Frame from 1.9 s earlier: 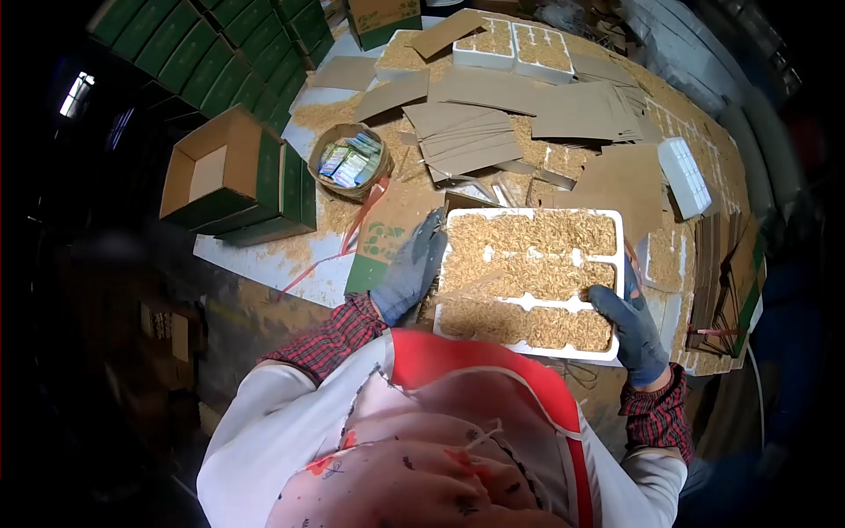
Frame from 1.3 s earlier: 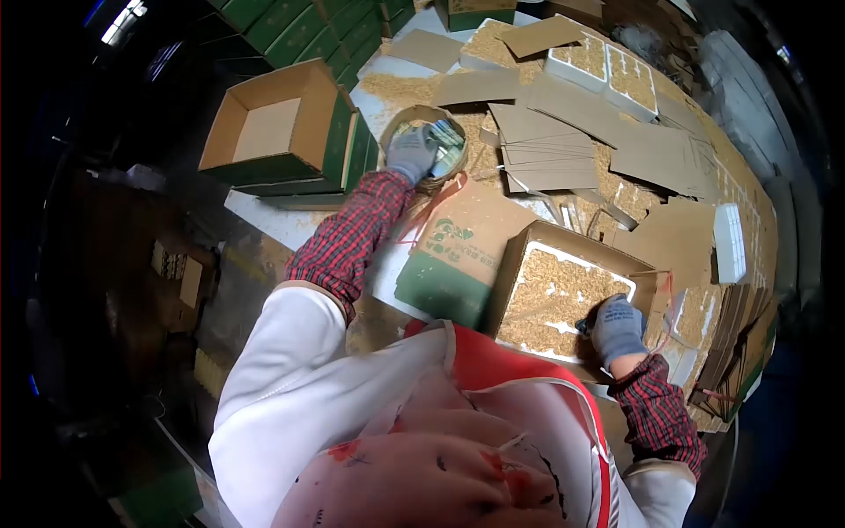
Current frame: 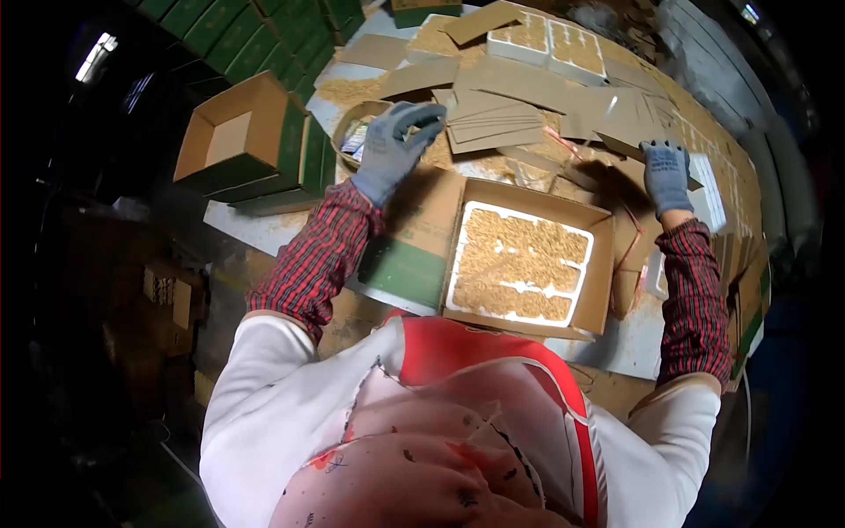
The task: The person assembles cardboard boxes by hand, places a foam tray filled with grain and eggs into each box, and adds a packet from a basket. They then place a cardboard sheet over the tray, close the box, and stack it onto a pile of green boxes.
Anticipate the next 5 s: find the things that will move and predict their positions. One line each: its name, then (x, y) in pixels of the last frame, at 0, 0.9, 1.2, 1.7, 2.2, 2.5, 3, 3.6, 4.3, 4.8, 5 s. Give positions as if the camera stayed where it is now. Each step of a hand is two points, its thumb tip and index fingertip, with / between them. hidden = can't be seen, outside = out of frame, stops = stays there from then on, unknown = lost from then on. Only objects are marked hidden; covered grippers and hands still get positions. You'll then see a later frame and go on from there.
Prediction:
green and brown cardboard box: (529, 260) (529, 260) (522, 262) (422, 45) (217, 119) stops
brown cardboard sheet: (640, 143) (528, 282) (518, 270) (379, 37) (207, 122) stops
green and brown cardboard box: (412, 244) (412, 244) (412, 244) (412, 244) (412, 244) (412, 244) (518, 253) (536, 282) (540, 266) (518, 277) (537, 274)
left hand: (439, 130)/(440, 113) (515, 281)/(528, 260) (477, 252)/(447, 230) (174, 193)/(168, 184) (192, 185)/(202, 176) (183, 207)/(181, 193) (429, 281)/(402, 228) (493, 302)/(511, 262) (519, 226)/(535, 217) (433, 174)/(444, 171) (467, 231)/(453, 189)
right hand: (649, 156)/(644, 148) (558, 267)/(564, 242) (564, 261)/(568, 247) (529, 92)/(498, 84) (252, 109)/(290, 93) (365, 203)/(389, 166) (614, 272)/(609, 284) (633, 215)/(651, 201) (584, 283)/(612, 255) (594, 229)/(585, 235) (639, 238)/(616, 227)

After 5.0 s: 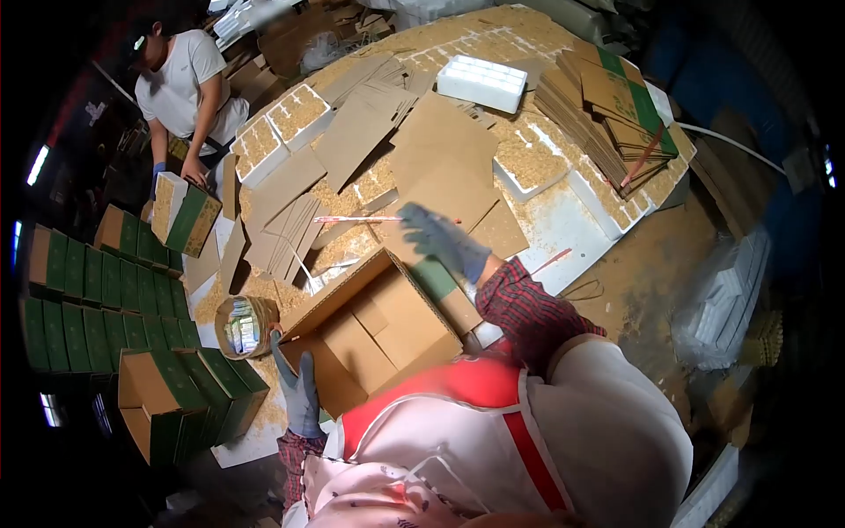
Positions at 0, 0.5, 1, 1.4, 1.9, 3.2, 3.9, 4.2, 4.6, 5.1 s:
green and brown cardboard box: (367, 333) (361, 329) (362, 325) (294, 311) (339, 325) (357, 316) (360, 314) (360, 314) (361, 323) (361, 327)
foam tray filled with grain and eggs: (529, 160) (528, 154) (552, 158) (342, 326) (341, 335) (372, 325) stops
pile of large cardboard sheets: (446, 165) (446, 165) (446, 165) (446, 165) (446, 165) (441, 193) (459, 120) (449, 142) stops
left hand: (297, 357)/(274, 336) (296, 337)/(278, 325) (288, 340)/(280, 328) (291, 337)/(280, 322) (287, 336)/(274, 321) (313, 334)/(292, 306) (316, 310)/(296, 289) (296, 315)/(276, 295) (282, 335)/(269, 311) (291, 339)/(270, 316)
right hand: (424, 208)/(405, 221) (540, 156)/(559, 172) (612, 178)/(586, 173) (366, 293)/(357, 246) (363, 303)/(368, 262) (476, 207)/(510, 166) (479, 139)/(503, 114) (400, 226)/(381, 209) (389, 235)/(380, 228) (361, 289)/(341, 281)

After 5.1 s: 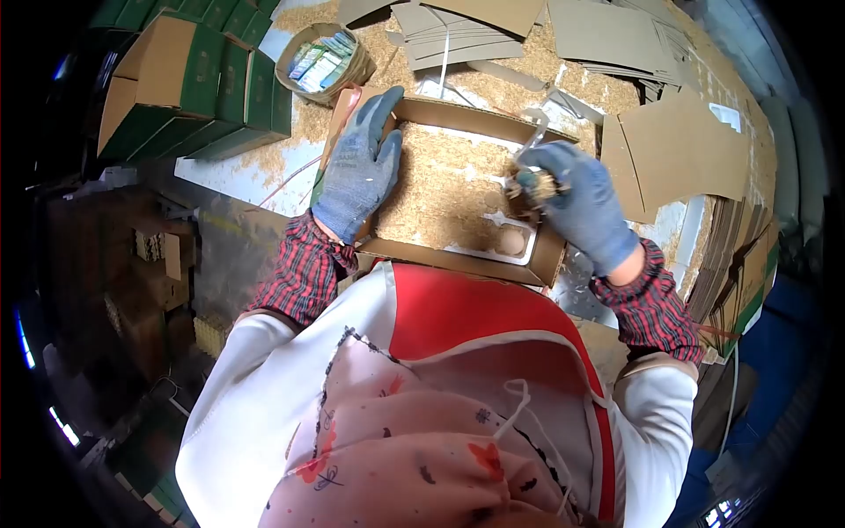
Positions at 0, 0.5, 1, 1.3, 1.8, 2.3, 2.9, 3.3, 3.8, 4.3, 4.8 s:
thin cardboard strip: (533, 136) (404, 140) (404, 140) (512, 141) hidden hidden hidden hidden hidden hidden hidden
brown cardboard sheet: hidden hidden hidden hidden hidden (594, 134) (628, 111) (621, 119) (627, 118) (471, 156) (475, 208)
small printed packet: hidden hidden hidden hidden hidden hidden hidden (300, 42) (283, 28) hidden hidden
left hand: (393, 137)/(398, 92) (368, 141)/(385, 104) (366, 141)/(382, 105) (414, 153)/(435, 120) (486, 199)/(496, 174) (315, 65)/(309, 62) (303, 45)/(303, 48) (287, 54)/(282, 59) (286, 46)/(285, 41) (355, 263)/(348, 240) (437, 202)/(450, 177)
right hand: (532, 183)/(526, 154) (438, 236)/(415, 225) (509, 186)/(500, 180) (547, 156)/(548, 127) (645, 219)/(659, 213) (652, 184)/(650, 184) (680, 203)/(679, 188) (671, 212)/(670, 199) (657, 217)/(666, 201) (556, 253)/(546, 242) (500, 253)/(504, 229)

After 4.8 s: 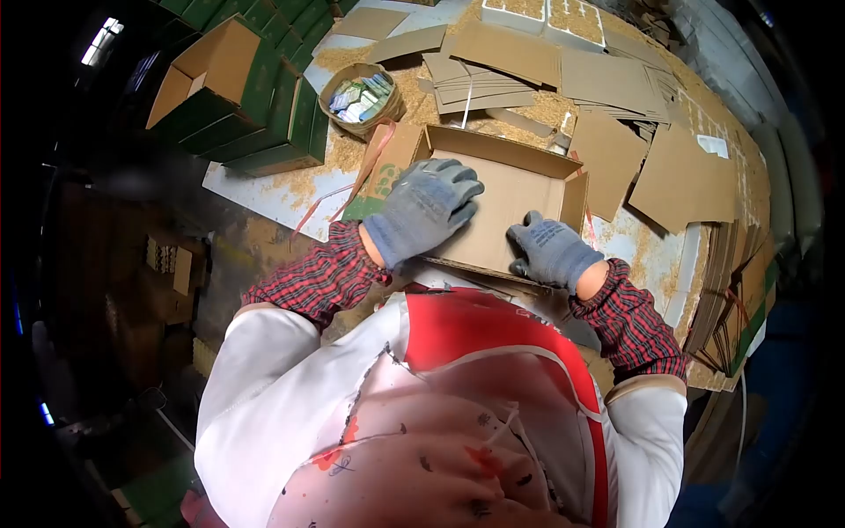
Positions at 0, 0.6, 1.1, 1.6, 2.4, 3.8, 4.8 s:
green and brown cardboard box: (499, 209) (450, 193) (224, 4) (192, 64) stops
brown cardboard sheet: (499, 211) (421, 200) (218, 16) (179, 64) hidden hidden hidden
green and brown cardboard box: (383, 172) (383, 172) (383, 172) (383, 172) (488, 207) (488, 187) (498, 202)
left hand: (468, 204)/(480, 184) (421, 194)/(401, 167) (171, 128)/(170, 118) (173, 127)/(157, 132) (341, 156)/(331, 149) (505, 180)/(512, 188) (439, 166)/(433, 136)
right hand: (517, 261)/(520, 241) (533, 197)/(538, 172) outside (240, 36)/(255, 48) (617, 239)/(623, 224) (560, 225)/(586, 195) (688, 193)/(699, 202)

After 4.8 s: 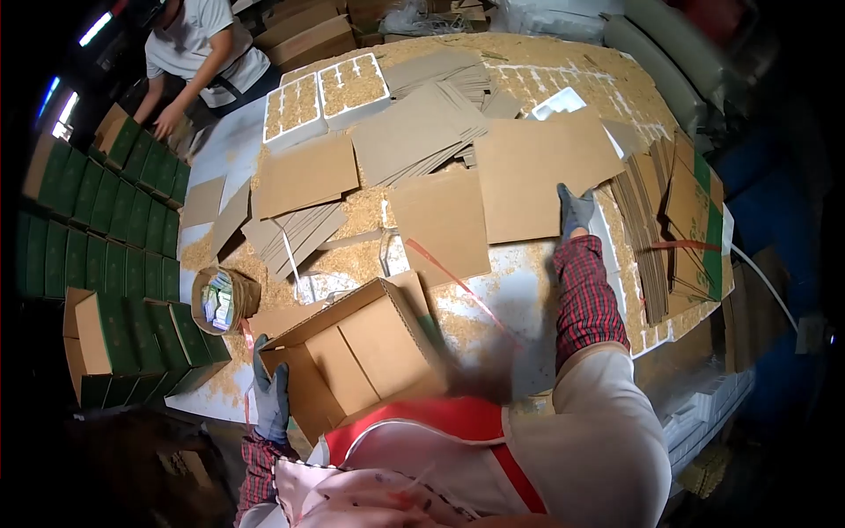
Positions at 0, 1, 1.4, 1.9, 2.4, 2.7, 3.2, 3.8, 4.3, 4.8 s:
pile of large cardboard sheets: (528, 178) (448, 191) (425, 200) stops
green and brown cardboard box: (350, 356) (352, 361) (354, 358) (341, 372) (318, 325) (357, 373) (357, 373) (357, 373) (391, 368) (399, 408)
foam tray filled with grain: hidden hidden (592, 244) (443, 364) (359, 390) (369, 370) (352, 375) (352, 375) (352, 375) hidden
small printed packet: hidden hidden hidden hidden hidden hidden (219, 285) (315, 275) (401, 380) hidden
brown cardboard sheet: (231, 218) (231, 218) (231, 218) (231, 218) (231, 218) (231, 218) (231, 218) (231, 218) (232, 208) (337, 356)
left hand: (279, 367)/(263, 341) (282, 363)/(262, 340) (281, 359)/(265, 336) (275, 350)/(273, 328) (282, 352)/(279, 329) (221, 304)/(207, 292) (193, 310)/(194, 308) (223, 345)/(211, 327) (231, 233)/(216, 213) (336, 412)/(346, 403)
right hand: (554, 184)/(575, 180) (561, 157)/(551, 162) (618, 268)/(605, 260) (532, 384)/(514, 347) (399, 388)/(398, 359) (393, 362)/(400, 322) (235, 233)/(220, 221) (233, 249)/(243, 241) (449, 353)/(463, 330) (438, 355)/(433, 345)

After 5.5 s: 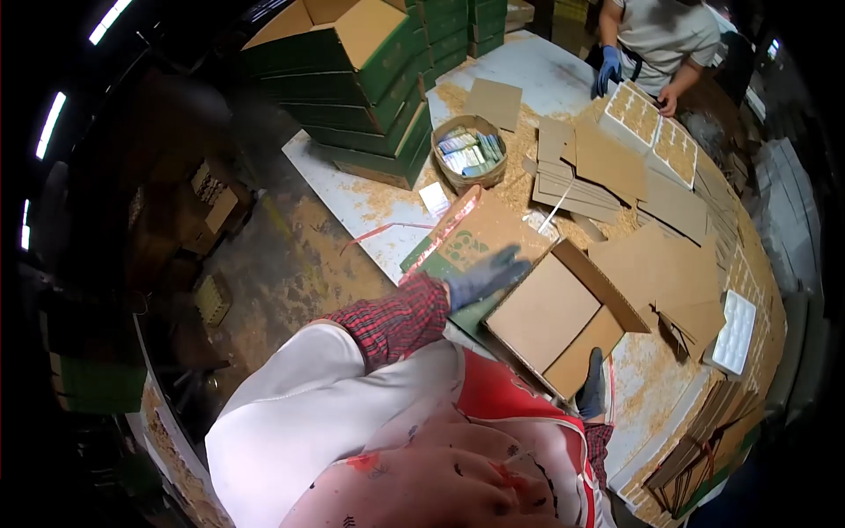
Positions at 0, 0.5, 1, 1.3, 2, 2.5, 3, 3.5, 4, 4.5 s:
green and brown cardboard box: (561, 321) (528, 101) outside outside outside stops
brown cardboard sheet: (544, 310) (529, 114) hidden hidden hidden hidden hidden hidden hidden hidden
green and brown cardboard box: (469, 251) (469, 251) (469, 251) (469, 251) (553, 329) (586, 346) (593, 352) (607, 354) (605, 344) (604, 335)
left hand: (524, 265)/(522, 254) (277, 81)/(260, 67) (263, 61)/(271, 56) (263, 65)/(254, 63) (493, 302)/(485, 249) (580, 391)/(593, 351) (587, 346)/(617, 309) (629, 304)/(653, 265) (533, 388)/(579, 372) (604, 362)/(637, 349)
right hand: (595, 358)/(591, 348) (628, 180)/(591, 163) outside/(413, 1) (380, 28)/(401, 30) (605, 387)/(612, 383) (670, 336)/(670, 322) (651, 381)/(681, 375) (686, 351)/(708, 341) (656, 391)/(670, 365) (640, 434)/(644, 388)

